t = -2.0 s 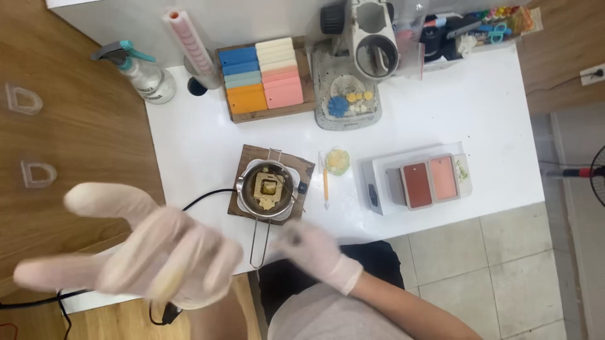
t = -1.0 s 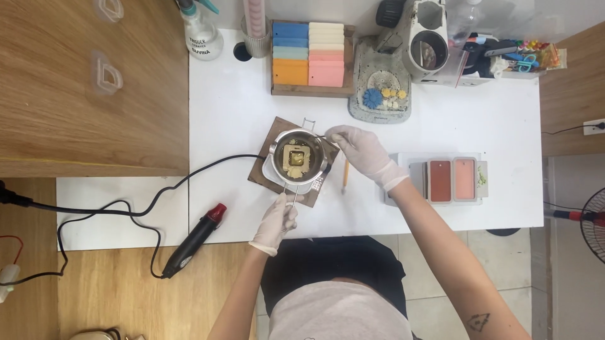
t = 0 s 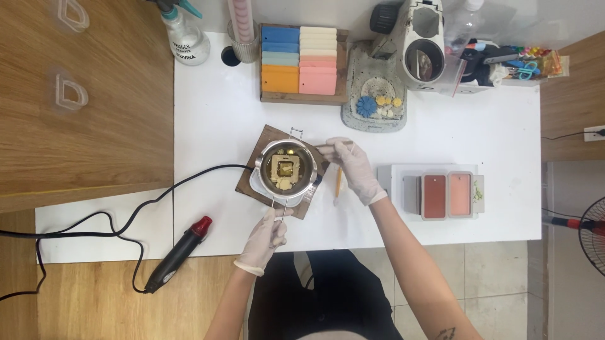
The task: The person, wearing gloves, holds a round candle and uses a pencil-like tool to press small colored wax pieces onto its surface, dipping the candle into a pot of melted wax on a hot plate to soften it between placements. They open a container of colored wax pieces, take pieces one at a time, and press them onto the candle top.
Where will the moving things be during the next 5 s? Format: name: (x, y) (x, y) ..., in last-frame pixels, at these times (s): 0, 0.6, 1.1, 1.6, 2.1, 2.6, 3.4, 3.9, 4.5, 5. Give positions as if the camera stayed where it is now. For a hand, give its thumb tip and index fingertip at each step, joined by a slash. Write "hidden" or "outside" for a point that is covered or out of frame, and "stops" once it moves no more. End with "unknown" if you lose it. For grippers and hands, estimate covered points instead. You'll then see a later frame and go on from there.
round yellow-green flower candle: (359, 160) (359, 160) (359, 160) (367, 164) (377, 170) (320, 189) (292, 185) (290, 182) (287, 187) (282, 187)
thin metal stirring spoon: (329, 144) (315, 176) (323, 185) stops
left hand: (270, 208)/(292, 214) (272, 209)/(293, 215) (267, 211)/(287, 215) (244, 194)/(233, 180) (326, 168)/(343, 156) (300, 154)/(335, 165) (280, 155)/(302, 168) (276, 154)/(302, 166) (276, 160)/(300, 173) (273, 157)/(297, 168)
right hand: (338, 143)/(328, 143) (324, 174)/(319, 169) (341, 179)/(334, 170) (355, 169)/(354, 145) (356, 182)/(385, 149) (348, 174)/(353, 166) (301, 176)/(308, 168) (305, 166)/(304, 167) (360, 174)/(355, 179) (512, 218)/(519, 212)

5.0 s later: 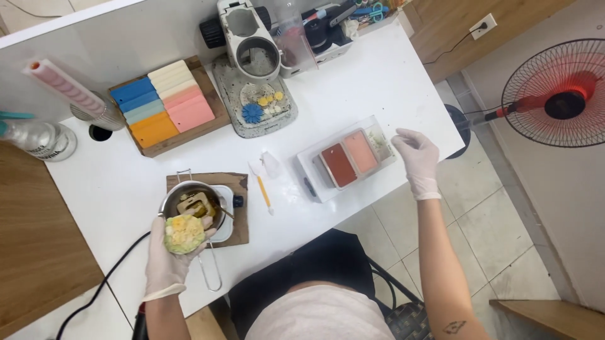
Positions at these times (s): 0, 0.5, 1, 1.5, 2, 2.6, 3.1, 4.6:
round yellow-green flower candle: (184, 234) (188, 228) (204, 224) (199, 227) (200, 227) (191, 236) (190, 236) (138, 237)
left hand: (158, 215)/(194, 208) (159, 214)/(193, 203) (173, 211)/(209, 195) (171, 204)/(209, 215) (178, 193)/(214, 212) (168, 216)/(204, 221) (168, 213)/(203, 215) (128, 223)/(150, 207)
right hand: (394, 140)/(398, 132) (379, 130)/(380, 125) (291, 152)/(285, 146) (200, 210)/(201, 201) (203, 210)/(207, 204) (369, 115)/(370, 121) (377, 127)/(376, 132) (394, 131)/(390, 127)

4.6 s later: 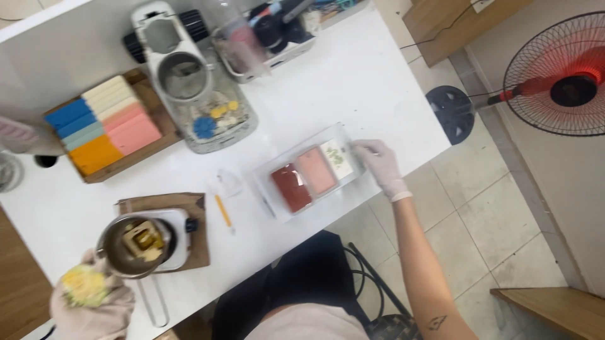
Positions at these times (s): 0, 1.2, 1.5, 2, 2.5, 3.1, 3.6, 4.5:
round yellow-green flower candle: (84, 286) (131, 304) (136, 290) (108, 292) (124, 269) (121, 273) (103, 299) outside
left hand: (71, 275)/(95, 254) (117, 299)/(124, 279) (121, 294)/(126, 264) (73, 309)/(85, 267) (87, 271)/(110, 244) (84, 273)/(106, 254) (69, 301)/(92, 272) outside
right hand: (359, 150)/(357, 145) (348, 145)/(350, 141) (342, 148)/(340, 146) (317, 144)/(311, 143) (133, 280)/(129, 267) (132, 267)/(142, 254) (221, 239)/(229, 229) outside

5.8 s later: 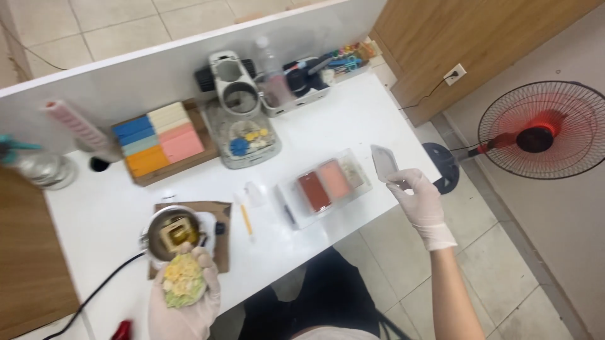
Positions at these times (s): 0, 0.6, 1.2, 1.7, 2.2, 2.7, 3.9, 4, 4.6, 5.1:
round yellow-green flower candle: (183, 280) (310, 252) (277, 267) (233, 269) (236, 259) (253, 265) stops
gray silicone mold with oval cavity: (384, 162) (368, 174) (360, 175) (360, 162) (350, 174) (348, 177) (347, 169) (346, 168) (348, 173) (357, 162)
bunch of small green wax pieces: (352, 171) (352, 171) (352, 171) (352, 171) (352, 171) (352, 171) hidden hidden (359, 160) (366, 161)
left hand: (171, 265)/(187, 248) (294, 244)/(301, 222) (260, 267)/(267, 249) (214, 270)/(220, 264) (225, 257)/(224, 266) (322, 222)/(304, 212) (362, 159)/(347, 151) (363, 158)/(350, 150) (388, 155)/(376, 145) (394, 159)/(370, 148)
right hand: (388, 187)/(390, 178) (375, 187)/(370, 183) (369, 177)/(372, 170) (369, 163)/(369, 157) (359, 172)/(359, 167) (357, 173)/(353, 168) (358, 170)/(351, 170) (358, 170)/(350, 169) (370, 170)/(361, 167) (374, 159)/(362, 159)

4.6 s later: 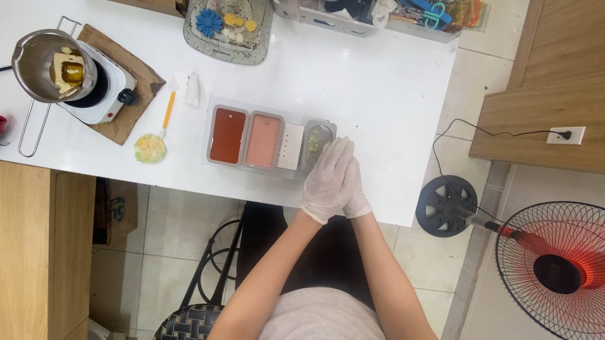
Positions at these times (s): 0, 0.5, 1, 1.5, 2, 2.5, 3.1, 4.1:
gray silicone mold with oval cavity: (318, 144) (328, 143) (337, 160) (317, 160) (308, 156) (301, 151) (301, 155) (289, 164)
bunch of small green wax pieces: (314, 142) (322, 150) (330, 158) (311, 156) (304, 155) (296, 150) (295, 156) (277, 160)
left hand: (352, 166)/(349, 143) (352, 177)/(334, 139) (351, 207)/(339, 175) (279, 174)/(289, 186) (287, 181)/(293, 187) (297, 184)/(291, 177) (305, 169)/(291, 131) (150, 160)/(97, 139)
right hand: (336, 162)/(333, 149) (341, 156)/(332, 143) (349, 168)/(341, 157) (332, 163)/(325, 150) (322, 159)/(319, 148) (317, 157)/(315, 151) (317, 157)/(311, 152) (326, 151)/(328, 142)

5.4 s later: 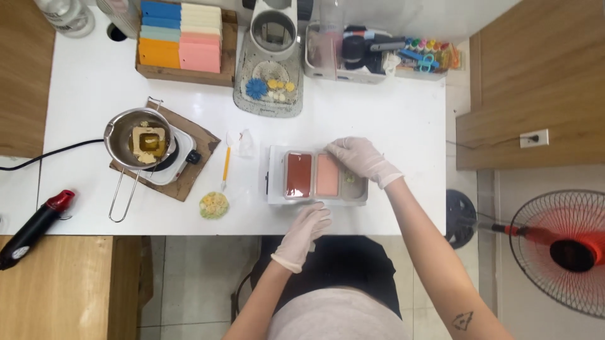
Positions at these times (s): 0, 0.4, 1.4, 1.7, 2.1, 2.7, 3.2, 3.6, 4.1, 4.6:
gray silicone mold with oval cavity: (354, 182) (354, 182) (354, 182) (354, 182) (354, 182) (354, 182) (354, 182) (343, 176) (345, 176) (329, 180)
gray mold filled with pink wax: (327, 175) (327, 182) (329, 179) (332, 174) (342, 158) (345, 128) (309, 103) (307, 102) (311, 102) (326, 93)
bunch of small green wax pieces: (350, 178) (350, 178) (350, 178) (350, 178) (350, 178) (350, 178) (350, 178) (338, 175) (340, 173) (323, 180)
left hand: (317, 216)/(322, 208) (326, 210)/(326, 205) (328, 211)/(329, 206) (330, 205)/(332, 200) (340, 193)/(343, 185) (343, 191)/(353, 186) (344, 194)/(353, 205) (344, 184)/(360, 195) (343, 184)/(356, 195) (329, 193)/(341, 200)
right hand: (331, 147)/(331, 152) (334, 154)/(331, 158) (336, 151)/(331, 157) (337, 145)/(331, 150) (345, 127)/(333, 132) (359, 108)/(347, 109) (317, 84)/(312, 85) (313, 87)/(312, 84) (321, 96)/(318, 101) (349, 137)/(339, 136)

